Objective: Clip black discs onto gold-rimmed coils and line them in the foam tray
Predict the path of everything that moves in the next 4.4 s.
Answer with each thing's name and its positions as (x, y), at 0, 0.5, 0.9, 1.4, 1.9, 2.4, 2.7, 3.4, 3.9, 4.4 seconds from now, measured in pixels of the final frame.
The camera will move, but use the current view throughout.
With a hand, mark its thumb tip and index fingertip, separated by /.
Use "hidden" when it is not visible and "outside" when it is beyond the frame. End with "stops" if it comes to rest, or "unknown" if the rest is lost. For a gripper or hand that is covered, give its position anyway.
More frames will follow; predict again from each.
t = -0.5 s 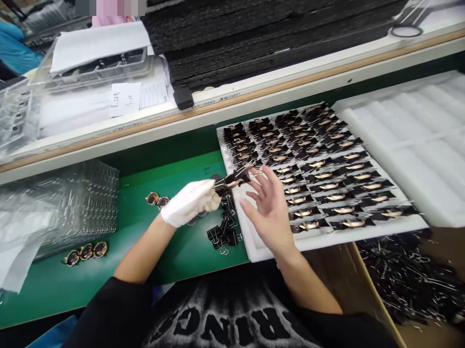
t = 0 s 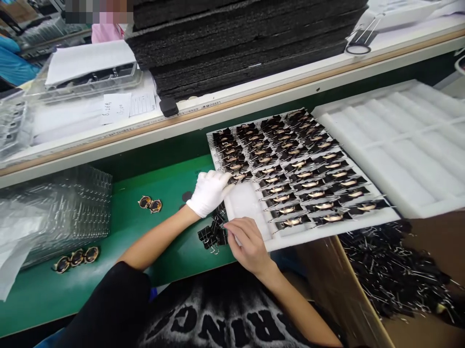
gold-rimmed coil: (155, 206) (155, 206) (155, 206) (163, 210) (184, 214) (196, 191) (198, 191) (191, 207) (195, 208) (201, 189)
black disc: hidden hidden (179, 214) (185, 213) (192, 212) (203, 190) (204, 191) (198, 209) (200, 211) (206, 190)
black binder clip: hidden hidden hidden hidden hidden hidden (203, 219) (191, 201) (191, 208) (198, 197)
left hand: (232, 185)/(229, 176) (171, 198)/(168, 189) (166, 219)/(160, 202) (172, 213)/(166, 205) (198, 220)/(191, 198) (206, 230)/(195, 233) (200, 222)/(198, 217) (190, 203)/(178, 213) (193, 216)/(179, 224) (192, 209)/(190, 220)
right hand: (233, 234)/(221, 226) (222, 236)/(213, 223) (203, 233)/(199, 222) (190, 214)/(181, 205) (189, 210)/(189, 201) (201, 190)/(202, 186) (201, 190)/(202, 188) (195, 211)/(193, 205) (195, 216)/(193, 212) (202, 188)/(204, 185)

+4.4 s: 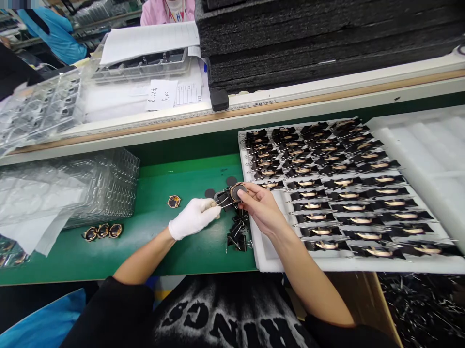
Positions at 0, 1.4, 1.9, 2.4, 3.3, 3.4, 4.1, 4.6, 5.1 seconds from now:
gold-rimmed coil: (238, 191) (234, 206) (235, 202) (237, 200) (242, 218) (242, 218) (245, 224) (266, 208) (275, 195)
black disc: (238, 192) (234, 206) (235, 202) (238, 200) (242, 218) (242, 218) (244, 224) (266, 208) hidden
black binder clip: (226, 197) (223, 191) (226, 192) (228, 191) (253, 217) (254, 218) (253, 222) (274, 206) (284, 193)
black binder clip: hidden hidden (213, 206) (221, 199) (227, 221) (227, 221) (234, 225) (259, 209) (266, 197)
left hand: (219, 209)/(215, 219) (217, 189)/(216, 209) (215, 194)/(210, 202) (224, 204)/(205, 206) (216, 222)/(196, 225) (217, 225)/(196, 228) (223, 226)/(202, 228) (259, 217)/(248, 221) (264, 200)/(257, 190)
right hand: (236, 190)/(235, 186) (227, 207)/(225, 201) (230, 205)/(227, 200) (232, 203)/(227, 197) (240, 233)/(237, 229) (239, 234)/(238, 230) (242, 237)/(246, 236) (278, 226)/(280, 209) (272, 235)/(269, 229)

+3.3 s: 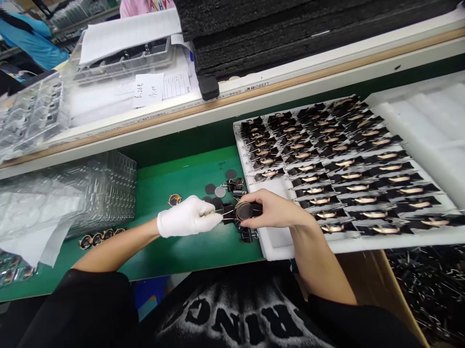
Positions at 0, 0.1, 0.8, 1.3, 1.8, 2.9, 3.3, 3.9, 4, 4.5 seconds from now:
gold-rimmed coil: (244, 210) (244, 210) (246, 215) (266, 197) (273, 183) stops
gold-rimmed coil: (174, 200) (174, 200) (174, 200) (174, 200) (174, 200) (174, 200) (186, 206) (220, 206) (221, 206) (245, 192)
black disc: (244, 210) (244, 210) (247, 215) (268, 197) hidden hidden hidden hidden hidden hidden
black binder clip: (256, 208) (256, 208) (256, 213) (275, 194) (283, 181) stops
black binder clip: (229, 214) (229, 214) (237, 217) (260, 199) (267, 186) (259, 189) (259, 189) hidden hidden hidden
black disc: hidden hidden hidden hidden hidden hidden (216, 200) (228, 199) (229, 200) (248, 189)
left hand: (218, 216)/(198, 222) (219, 219)/(198, 224) (226, 220)/(205, 224) (261, 206)/(250, 212) (265, 190)/(257, 181) (192, 214)/(185, 195) (195, 209)/(192, 201) (228, 207)/(222, 194) (230, 208)/(225, 194) (244, 222)/(229, 218)
right hand: (243, 225)/(241, 221) (243, 225)/(242, 222) (246, 228)/(250, 227) (282, 213)/(282, 197) (276, 224)/(272, 218) (225, 206)/(212, 200) (217, 209)/(211, 193) (232, 193)/(229, 192) (231, 197)/(231, 194) (250, 186)/(249, 182)

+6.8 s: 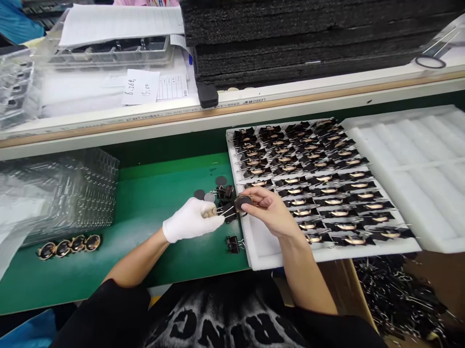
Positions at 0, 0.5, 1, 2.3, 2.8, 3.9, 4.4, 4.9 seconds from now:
gold-rimmed coil: (243, 203) (243, 206) (243, 214) (243, 217) (251, 211) (246, 222) (247, 223) (257, 227)
black disc: (243, 203) (243, 206) (243, 213) (242, 217) (250, 210) (245, 222) (246, 223) (255, 227)
black binder clip: (230, 210) (230, 210) (231, 217) hidden (267, 213) (260, 225) (261, 225) (273, 230)
black binder clip: hidden hidden hidden (231, 199) (233, 211) (233, 216) (234, 217) (241, 219)
left hand: (221, 219)/(206, 224) (225, 219)/(208, 228) (223, 226)/(208, 231) (227, 206)/(209, 212) (227, 216)/(212, 224) (238, 218)/(226, 225) (243, 222)/(235, 226) (248, 220)/(237, 229)
right hand: (241, 206)/(241, 195) (240, 209)/(239, 198) (240, 219)/(236, 206) (237, 222)/(231, 215) (247, 214)/(243, 204) (250, 230)/(253, 231) (250, 231)/(255, 237) (262, 232)/(264, 238)

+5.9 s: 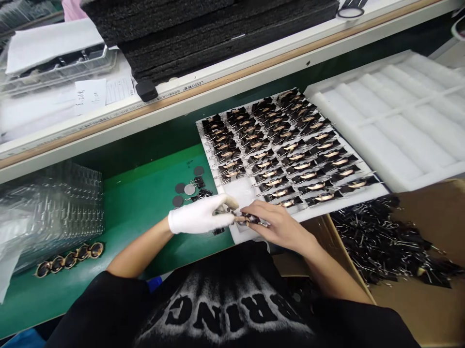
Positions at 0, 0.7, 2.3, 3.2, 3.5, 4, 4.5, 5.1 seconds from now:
gold-rimmed coil: (240, 217) (238, 181) (238, 186) stops
black binder clip: (252, 218) (247, 178) (246, 182) stops
gold-rimmed coil: (96, 250) (96, 250) (96, 250) (149, 199) stops
gold-rimmed coil: (83, 252) (83, 252) (83, 252) (154, 212) (160, 216) (174, 223) (174, 229) (179, 233)
gold-rimmed coil: (57, 264) (57, 264) (57, 264) (104, 231) (119, 221) (124, 218) stops
black disc: (178, 214) (178, 214) (178, 214) (178, 214) (182, 221) (190, 235) (178, 227) (187, 232)
left hand: (234, 214)/(237, 211) (230, 187)/(230, 177) (54, 264)/(42, 265) (160, 219)/(157, 204) (168, 221)/(160, 212) (181, 232)/(175, 214) (179, 232)/(178, 218) (188, 239)/(185, 224)
right hand: (249, 220)/(241, 218) (260, 195)/(257, 185) (213, 235)/(214, 223) (200, 232)/(193, 225) (183, 223)/(174, 217) (192, 239)/(188, 235) (183, 236)/(177, 231) (183, 237)/(181, 227)

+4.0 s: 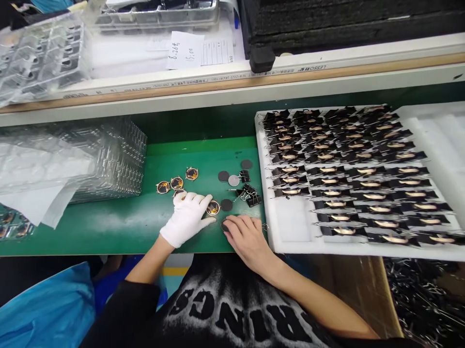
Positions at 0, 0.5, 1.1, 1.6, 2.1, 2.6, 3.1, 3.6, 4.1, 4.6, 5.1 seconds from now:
gold-rimmed coil: (213, 207) (212, 213) (236, 222) (287, 218) (274, 226) (275, 227) (284, 222) (306, 210) (278, 224) (274, 231) (282, 205)
black disc: (226, 224) (214, 212) (232, 222) (278, 217) (266, 225) (267, 229) (276, 221) (298, 210) (270, 225) (269, 232) (275, 204)
black binder clip: hidden hidden hidden (236, 183) (253, 208) (258, 217) (261, 225) (308, 200) (281, 216) (279, 227) (291, 199)
black binder clip: (255, 228) (255, 228) (255, 228) (255, 228) (255, 228) (255, 228) (255, 228) (255, 228) (260, 206) (258, 221) (252, 207)
left hand: (214, 218)/(212, 198) (212, 217)/(214, 203) (234, 230)/(234, 213) (241, 194)/(231, 186) (251, 221)/(244, 203) (254, 229)/(234, 226) (251, 233)/(234, 236) (268, 240)/(261, 220) (250, 203)/(248, 212) (255, 238)/(234, 227) (247, 215)/(234, 221)
right hand: (229, 229)/(225, 223) (219, 223)/(213, 215) (233, 226)/(228, 215) (282, 217)/(278, 208) (267, 227)/(263, 216) (270, 232)/(263, 222) (277, 224)/(269, 215) (303, 210)/(299, 198) (273, 227)/(269, 208) (266, 240)/(263, 228) (280, 203)/(281, 196)

